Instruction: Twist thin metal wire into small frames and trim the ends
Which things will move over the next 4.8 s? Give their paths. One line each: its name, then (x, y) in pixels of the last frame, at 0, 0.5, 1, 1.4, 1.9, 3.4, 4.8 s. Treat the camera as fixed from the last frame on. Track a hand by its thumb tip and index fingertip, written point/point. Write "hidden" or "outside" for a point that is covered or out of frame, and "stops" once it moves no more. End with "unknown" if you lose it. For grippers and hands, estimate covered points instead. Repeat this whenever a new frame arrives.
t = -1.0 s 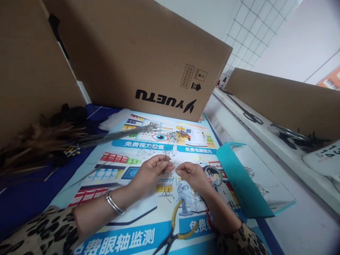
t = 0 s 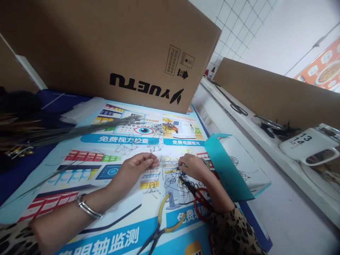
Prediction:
right hand: (181, 167)/(181, 167) (184, 164)/(183, 164) (181, 170)/(181, 170) (184, 166)/(183, 166) (187, 160)/(186, 159) (189, 168)/(187, 168) (185, 158)/(183, 158)

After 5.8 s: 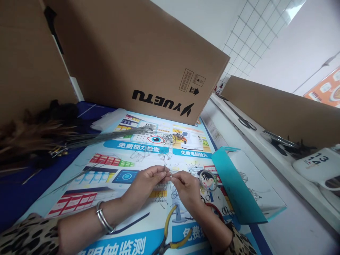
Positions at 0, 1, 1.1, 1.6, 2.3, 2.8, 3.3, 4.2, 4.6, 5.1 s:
small thin wire frame: (169, 174) (168, 175) (168, 175) (166, 175) (170, 175) (173, 177) (171, 176) (176, 182) stops
left hand: (167, 172)/(170, 172) (169, 176)/(169, 181) (169, 177)/(169, 183) (169, 177)/(164, 183) (168, 175)/(167, 183) (171, 180)/(171, 188) (170, 177)/(168, 190) (173, 184)/(175, 188) (176, 187)/(177, 196) (174, 185)/(171, 197)
right hand: (173, 178)/(171, 180) (170, 179)/(170, 181) (170, 179)/(170, 180) (169, 182)/(164, 179) (178, 175)/(172, 175) (180, 173)/(174, 175) (175, 178)/(170, 180) (179, 175)/(179, 184) (182, 173)/(180, 178) (179, 180)/(178, 179)

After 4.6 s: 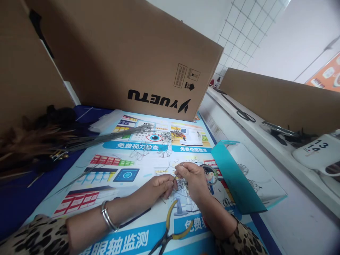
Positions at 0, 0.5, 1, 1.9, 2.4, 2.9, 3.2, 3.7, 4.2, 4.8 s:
left hand: (174, 181)/(176, 190) (172, 180)/(169, 191) (172, 179)/(174, 190) (171, 178)/(168, 191) (172, 180)/(170, 191) (173, 182)/(170, 197) (176, 186)/(176, 196) (172, 179)/(175, 177) (170, 181)/(172, 184) (173, 186)/(172, 189)
right hand: (178, 168)/(177, 173) (176, 175)/(176, 174) (176, 172)/(179, 171) (175, 171)/(174, 173) (175, 172)/(175, 177) (180, 168)/(181, 171) (180, 170)/(182, 174) (181, 166)/(181, 171) (179, 168)/(180, 170) (177, 171)/(177, 169)

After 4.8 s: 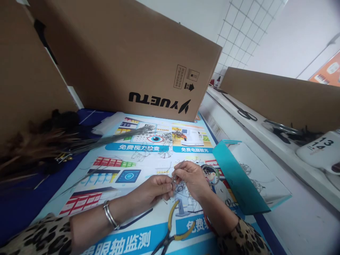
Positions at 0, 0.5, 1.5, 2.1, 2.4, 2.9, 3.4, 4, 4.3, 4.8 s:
small thin wire frame: (174, 181) (175, 177) (175, 178) (171, 173) (162, 163) (153, 172) (155, 171) (160, 168) (158, 168) (157, 159)
left hand: (174, 186)/(173, 190) (175, 182)/(175, 188) (173, 183)/(172, 194) (168, 176)/(172, 177) (160, 169)/(162, 171) (153, 181)/(155, 178) (154, 179)/(158, 176) (158, 172)/(160, 173) (159, 175)/(160, 176) (156, 164)/(156, 165)
right hand: (177, 171)/(177, 170) (177, 171)/(181, 172) (177, 172)/(179, 173) (174, 168)/(173, 167) (165, 159)/(163, 159) (155, 171)/(155, 171) (157, 170)/(156, 170) (160, 167)/(163, 167) (159, 169)/(162, 171) (174, 181)/(169, 176)

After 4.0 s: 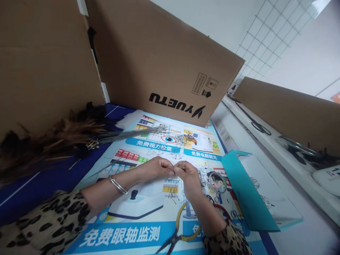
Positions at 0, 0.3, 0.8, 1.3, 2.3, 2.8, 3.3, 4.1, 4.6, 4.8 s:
small thin wire frame: (175, 169) (174, 169) (174, 161) (174, 162) (176, 163) (174, 165) (175, 167) (241, 187) (274, 204) (291, 203)
red-handled scissors: (217, 210) (217, 210) (217, 210) (217, 210) (215, 221) (232, 220) (232, 209) outside outside outside
left hand: (173, 173)/(174, 174) (174, 176)/(175, 177) (173, 165)/(172, 166) (172, 162)/(172, 162) (174, 165)/(174, 164) (174, 166)/(174, 167) (176, 167)/(176, 167) (242, 187)/(240, 186) (271, 203)/(272, 206) (290, 203)/(288, 205)
right hand: (176, 168)/(179, 170) (176, 170)/(178, 173) (188, 184)/(183, 178) (189, 232)/(175, 217) (225, 225)/(215, 207) (235, 222)/(230, 208) (229, 218)/(228, 205) (248, 219)/(231, 215) unknown

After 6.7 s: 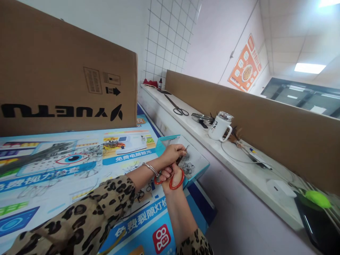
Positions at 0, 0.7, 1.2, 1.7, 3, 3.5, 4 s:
small thin wire frame: (186, 150) (162, 153) (81, 192) (45, 193) (44, 194) (43, 194) (48, 193)
red-handled scissors: (173, 174) (163, 176) (135, 193) (125, 214) (124, 214) (126, 215) (126, 215)
left hand: (186, 153)/(187, 154) (165, 153)/(164, 155) (83, 192)/(84, 196) (47, 193)/(55, 194) (46, 193)/(55, 194) (47, 193)/(55, 195) (51, 194)/(57, 194)
right hand: (175, 159)/(172, 167) (157, 169)/(156, 173) (131, 201)/(134, 190) (134, 218)/(124, 207) (131, 215)/(125, 208) (110, 194)/(104, 190) (116, 187)/(117, 186)

